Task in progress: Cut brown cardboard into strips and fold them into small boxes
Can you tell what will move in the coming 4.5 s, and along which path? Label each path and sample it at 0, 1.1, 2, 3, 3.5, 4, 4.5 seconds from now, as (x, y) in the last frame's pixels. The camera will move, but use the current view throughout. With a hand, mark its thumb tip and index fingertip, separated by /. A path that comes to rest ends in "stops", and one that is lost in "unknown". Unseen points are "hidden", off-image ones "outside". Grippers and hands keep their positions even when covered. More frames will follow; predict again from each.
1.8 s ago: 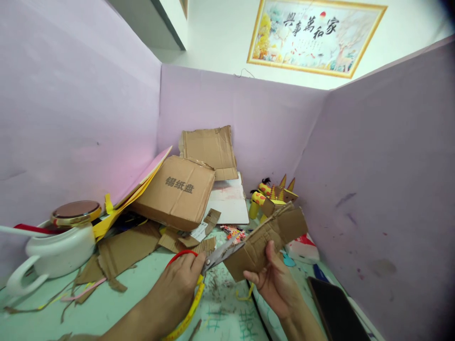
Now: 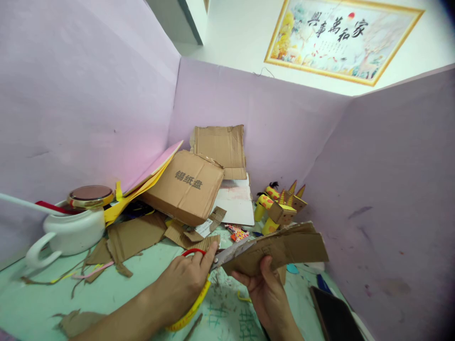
scissors with red and yellow handles: (215, 261) (220, 259) (224, 259) (214, 250) (216, 260) (191, 230) (220, 261)
cardboard strip with printed markings: (276, 252) (272, 252) (270, 251) (262, 252) (249, 267) (247, 276) (249, 268)
left hand: (191, 271)/(216, 244) (197, 270)/(224, 240) (203, 270)/(224, 244) (216, 253)/(219, 247) (228, 282)/(229, 269) (203, 237)/(199, 243) (220, 275)/(227, 247)
right hand: (264, 254)/(263, 237) (260, 256)/(256, 240) (256, 257)/(251, 240) (259, 250)/(256, 237) (256, 252)/(249, 240) (280, 246)/(276, 236) (280, 250)/(281, 235)

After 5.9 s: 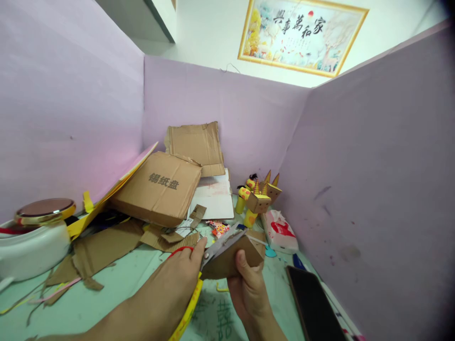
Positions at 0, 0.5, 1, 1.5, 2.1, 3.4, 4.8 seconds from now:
scissors with red and yellow handles: (205, 258) (208, 257) (207, 256) (194, 257) (163, 263) (126, 265) (126, 265)
cardboard strip with printed markings: (232, 258) (233, 258) (233, 260) (217, 276) (209, 289) (175, 243) (179, 289)
plain cardboard strip: hidden hidden hidden hidden hidden (209, 285) (190, 254)
left hand: (187, 275)/(208, 239) (183, 267)/(206, 238) (191, 272)/(208, 248) (202, 253)/(201, 257) (167, 250)/(172, 247) (169, 228)/(167, 232) (177, 242)/(183, 244)
right hand: (244, 246)/(247, 226) (245, 247)/(247, 226) (245, 245)/(247, 226) (248, 237)/(247, 223) (231, 237)/(224, 239) (211, 268)/(206, 257) (219, 270)/(198, 260)

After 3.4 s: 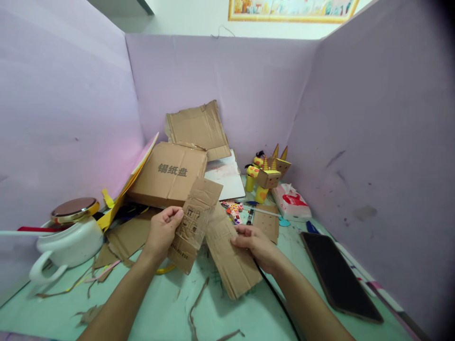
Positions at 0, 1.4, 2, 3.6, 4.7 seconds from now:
cardboard strip with printed markings: (194, 224) (203, 258) (209, 250) (229, 246) (218, 260)
plain cardboard strip: (232, 254) (210, 230) (208, 221) (219, 222) (221, 232)
left hand: (186, 211)/(185, 215) (196, 222)/(202, 224) (206, 225)/(218, 223) (200, 239)/(209, 208) (216, 234)/(206, 211)
right hand: (231, 240)/(225, 232) (239, 241)/(218, 235) (237, 242)/(222, 221) (231, 235)/(244, 207) (233, 224)/(234, 213)

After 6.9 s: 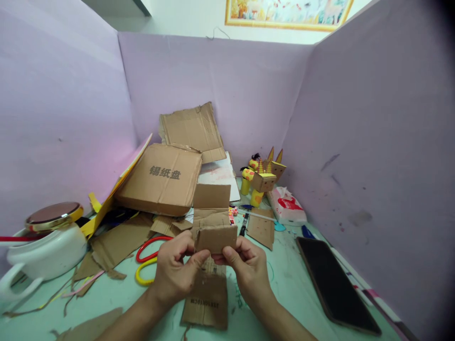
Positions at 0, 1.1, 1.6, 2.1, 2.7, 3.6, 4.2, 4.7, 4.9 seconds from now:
cardboard strip with printed markings: (208, 286) (208, 286) (208, 286) (219, 276) (231, 265) (235, 254) (222, 258) stops
plain cardboard strip: (215, 239) (152, 207) (167, 231) (170, 235) (202, 241) (223, 227) (220, 218) stops
left hand: (206, 248)/(198, 263) (140, 216)/(144, 231) (152, 224)/(152, 223) (174, 214)/(178, 218) (216, 217)/(213, 222) (205, 257)/(205, 215) (209, 243)/(209, 215) (208, 254)/(210, 221) (211, 244)/(206, 224)
right hand: (223, 247)/(223, 253) (241, 249)/(232, 256) (221, 279)/(225, 282) unknown

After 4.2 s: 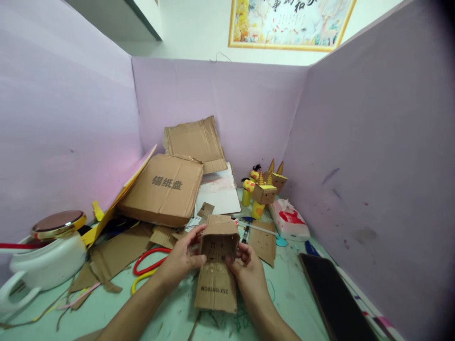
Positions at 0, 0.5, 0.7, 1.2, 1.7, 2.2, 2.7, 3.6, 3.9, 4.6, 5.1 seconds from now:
cardboard strip with printed markings: (218, 275) (220, 272) (219, 272) (218, 276) (214, 272) (214, 272) (218, 273) (216, 309) (216, 313) (213, 311) (208, 314)
plain cardboard strip: (219, 231) (222, 232) (220, 231) (222, 230) (218, 231) (219, 236) (221, 235) (220, 266) (219, 266) (221, 267) (215, 270)
left hand: (207, 257)/(208, 227) (206, 269)/(209, 233) (209, 259)/(205, 236) (213, 255)/(206, 232) (207, 256)/(201, 228) (210, 250)/(202, 227) (212, 262)/(209, 228) (201, 296)/(209, 271) (207, 286)/(211, 244) (212, 289)/(212, 250) (207, 291)/(214, 253)
right hand: (226, 255)/(234, 244) (226, 253)/(238, 242) (227, 253)/(238, 242) (225, 254)/(235, 242) (224, 258)/(229, 235) (233, 254)/(224, 259) (234, 256)/(227, 256) (240, 296)/(233, 287) (239, 296)/(232, 276) (238, 292)/(236, 272) (243, 332)/(230, 272)

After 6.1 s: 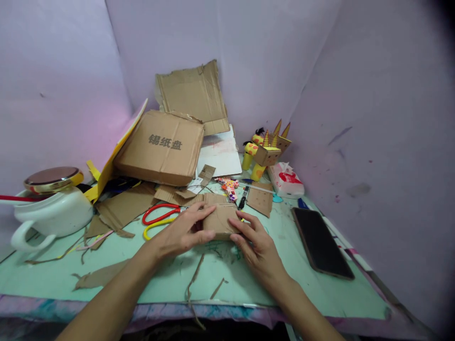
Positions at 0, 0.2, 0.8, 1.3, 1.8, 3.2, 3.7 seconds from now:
cardboard strip with printed markings: (219, 237) (219, 236) (217, 231) (219, 204) (222, 219) stops
plain cardboard strip: (220, 220) (221, 219) (219, 219) (218, 220) (222, 215) (224, 199) (223, 199)
left hand: (212, 234)/(220, 208) (215, 231)/(219, 207) (211, 234)/(217, 208) (219, 190)/(220, 194) (227, 203)/(229, 201) (204, 185)/(210, 177) (209, 185)/(215, 180)
right hand: (235, 236)/(228, 221) (231, 233)/(228, 220) (219, 244)/(221, 208) (219, 242)/(218, 211) (219, 233)/(218, 208) (218, 217)/(239, 186) (224, 217)/(238, 185)

